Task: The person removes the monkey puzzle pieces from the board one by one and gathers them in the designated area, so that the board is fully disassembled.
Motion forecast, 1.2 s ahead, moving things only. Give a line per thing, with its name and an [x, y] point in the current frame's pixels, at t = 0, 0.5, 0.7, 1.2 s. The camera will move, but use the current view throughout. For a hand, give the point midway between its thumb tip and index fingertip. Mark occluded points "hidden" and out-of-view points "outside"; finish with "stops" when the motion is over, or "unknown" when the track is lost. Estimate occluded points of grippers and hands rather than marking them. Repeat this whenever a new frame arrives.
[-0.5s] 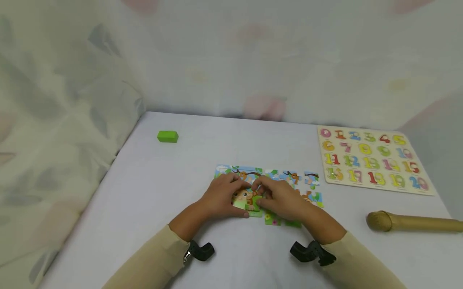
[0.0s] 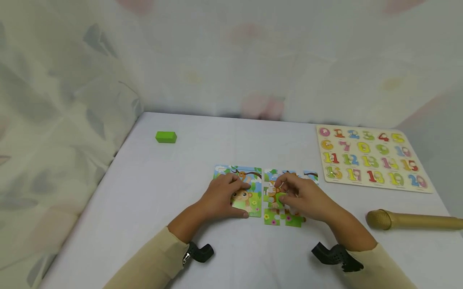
green monkey jigsaw piece: [279, 198] [297, 206] [305, 210] [318, 216]
right hand: [273, 194] [293, 202] [302, 204] [313, 210]

